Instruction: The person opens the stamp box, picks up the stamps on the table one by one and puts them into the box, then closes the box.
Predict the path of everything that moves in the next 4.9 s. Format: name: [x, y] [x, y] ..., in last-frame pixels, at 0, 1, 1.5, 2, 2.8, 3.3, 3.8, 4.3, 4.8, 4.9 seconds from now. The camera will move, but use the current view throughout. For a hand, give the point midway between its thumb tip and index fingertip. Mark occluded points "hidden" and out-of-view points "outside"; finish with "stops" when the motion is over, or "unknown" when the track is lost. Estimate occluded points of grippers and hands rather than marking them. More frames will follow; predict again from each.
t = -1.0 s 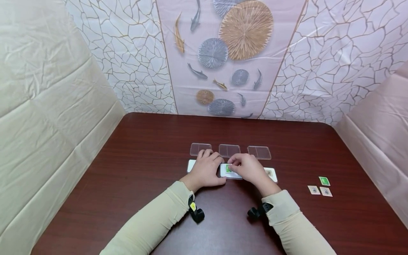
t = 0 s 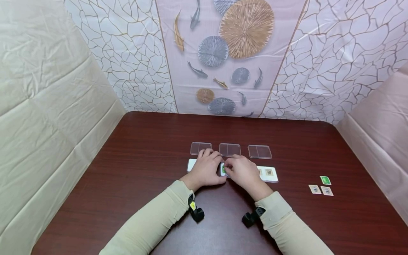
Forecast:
green postage stamp: [325, 180] [325, 180] [325, 180] [325, 180] [325, 179] [328, 179] [323, 172] [300, 158] [272, 154] [267, 154]
right hand: [229, 167] [245, 157] [294, 151] [325, 167] [327, 179] [331, 180] [327, 169] [304, 155] [276, 150] [272, 151]

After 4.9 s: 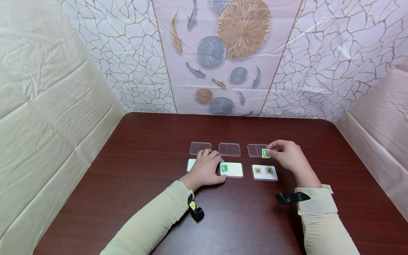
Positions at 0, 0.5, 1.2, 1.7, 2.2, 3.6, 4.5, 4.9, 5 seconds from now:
green postage stamp: [266, 153] [246, 162] [236, 168] stops
beige postage stamp: [314, 187] [314, 187] [314, 187] [314, 187] [314, 187] [314, 187] [311, 186] [308, 184] [307, 183]
left hand: [228, 168] [228, 168] [227, 168] [227, 168] [227, 168] [198, 164] stops
right hand: [271, 150] [251, 158] [241, 164] [239, 164] [240, 164] [318, 178] [313, 185] [312, 182] [312, 180]

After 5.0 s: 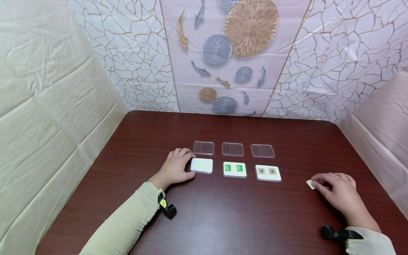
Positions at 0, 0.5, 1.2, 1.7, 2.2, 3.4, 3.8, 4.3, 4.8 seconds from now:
beige postage stamp: [311, 183] [305, 170] [262, 148] [235, 147] [209, 154] [195, 164] stops
right hand: [316, 181] [309, 168] [269, 147] [241, 146] [215, 152] [198, 160] [198, 160] [221, 156] [272, 157]

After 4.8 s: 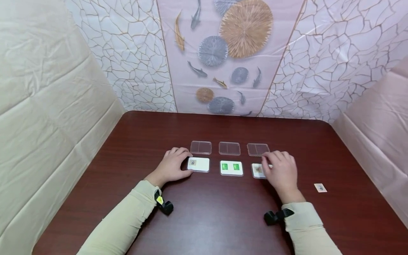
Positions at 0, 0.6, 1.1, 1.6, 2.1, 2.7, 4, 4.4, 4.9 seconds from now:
beige postage stamp: [320, 188] [320, 188] [319, 187] [319, 186] [318, 174] [277, 151] [206, 159] [203, 163] [202, 163]
right hand: [268, 156] [317, 172] [321, 185] [321, 183] [323, 170] [285, 150] [211, 157] [208, 160] [206, 161]

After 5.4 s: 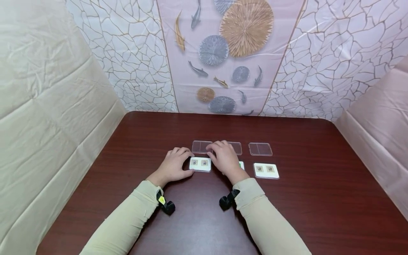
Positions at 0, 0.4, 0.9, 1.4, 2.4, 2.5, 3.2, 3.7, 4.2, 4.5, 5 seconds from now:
clear plastic box lid: [202, 147] [202, 147] [202, 148] [202, 156] [202, 162] stops
clear plastic box lid: [234, 147] [234, 147] [234, 147] [234, 147] [234, 147] [234, 147] [234, 147] [231, 148] [231, 147] [233, 150] [234, 157]
left hand: [198, 163] [199, 162] [199, 157] [199, 158] [199, 163] [199, 163] [199, 162] [201, 161] [213, 160] [219, 161] [225, 164]
right hand: [210, 151] [208, 146] [209, 149] [209, 157] [208, 163] [208, 164] [210, 161] [231, 146] [231, 147] [233, 150] [235, 156]

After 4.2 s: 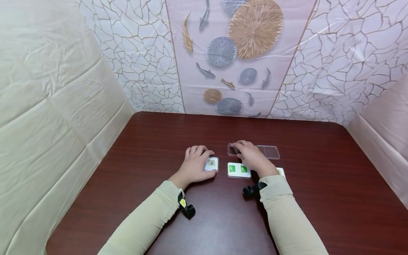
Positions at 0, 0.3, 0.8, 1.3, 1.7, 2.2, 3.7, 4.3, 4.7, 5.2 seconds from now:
clear plastic box lid: [238, 149] [239, 152] [240, 160] [239, 166] [238, 169] [238, 170] [242, 171] [242, 171] hidden hidden
clear plastic box lid: [268, 152] [268, 152] [268, 152] [268, 152] [268, 152] [268, 152] [268, 152] [267, 152] [270, 157] [272, 171]
left hand: [218, 162] [225, 163] [231, 166] [232, 166] [233, 168] [233, 168] [234, 168] [253, 169] [260, 169] [263, 169]
right hand: [238, 149] [239, 152] [241, 158] [240, 164] [240, 166] [240, 167] [246, 163] [269, 153] [272, 157] [275, 168]

